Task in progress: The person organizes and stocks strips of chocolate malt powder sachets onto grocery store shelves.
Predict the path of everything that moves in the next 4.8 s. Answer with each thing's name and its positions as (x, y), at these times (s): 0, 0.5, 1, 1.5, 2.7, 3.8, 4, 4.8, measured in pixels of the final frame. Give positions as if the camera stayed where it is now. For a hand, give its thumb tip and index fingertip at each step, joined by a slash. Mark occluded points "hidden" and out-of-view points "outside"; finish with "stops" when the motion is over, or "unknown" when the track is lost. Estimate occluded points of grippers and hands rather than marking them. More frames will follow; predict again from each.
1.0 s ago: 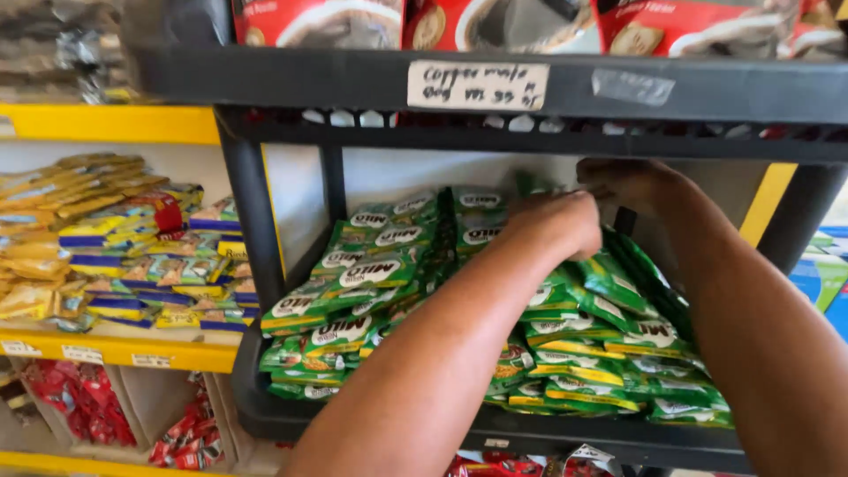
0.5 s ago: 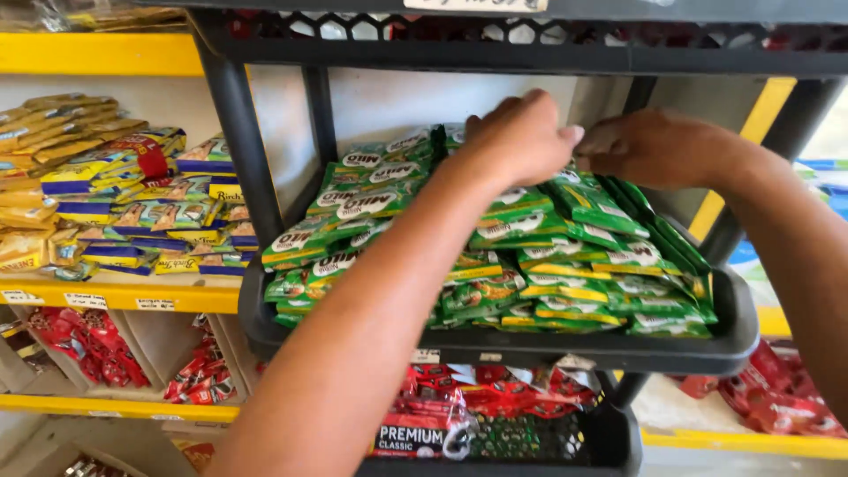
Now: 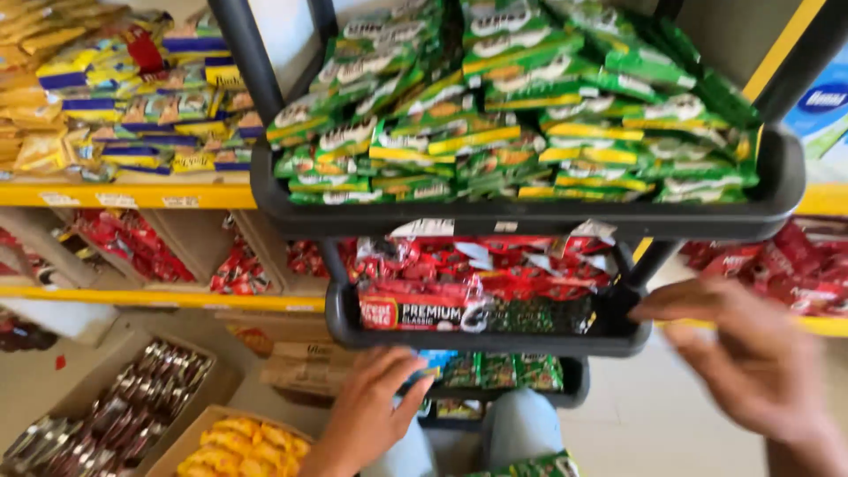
green Milo sachet strip: hidden outside outside (412, 473) (478, 259) outside outside (530, 403)
left hand: (429, 390)/(421, 369) outside/(399, 466) outside/(383, 469) outside/(358, 474) outside/(125, 154) outside/(773, 142) outside/(740, 151) (464, 381)/(479, 202)
right hand: (657, 326)/(646, 309) (510, 458)/(507, 436) (542, 443)/(547, 442) (444, 421)/(447, 367) (740, 186)/(730, 169) outside/(457, 371) outside/(455, 373) (550, 459)/(517, 392)

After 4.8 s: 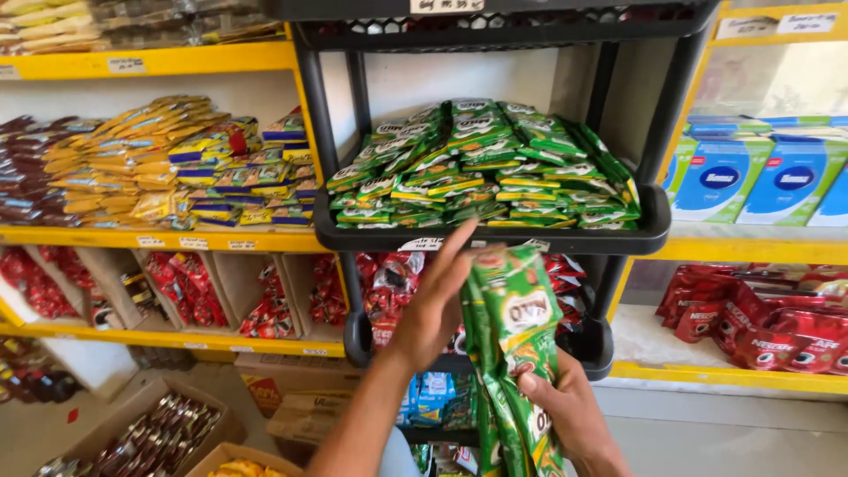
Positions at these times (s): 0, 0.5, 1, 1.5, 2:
green Milo sachet strip: (514, 355) (643, 258) (600, 160) (587, 152) (594, 152)
left hand: (468, 268)/(478, 222) (639, 387)/(608, 317) (607, 194)/(600, 195) (582, 149)/(558, 130) (593, 161)/(572, 163)
right hand: (525, 380)/(508, 356) (650, 227)/(646, 212) (595, 92)/(582, 108) (564, 131)/(565, 133) (576, 120)/(583, 119)

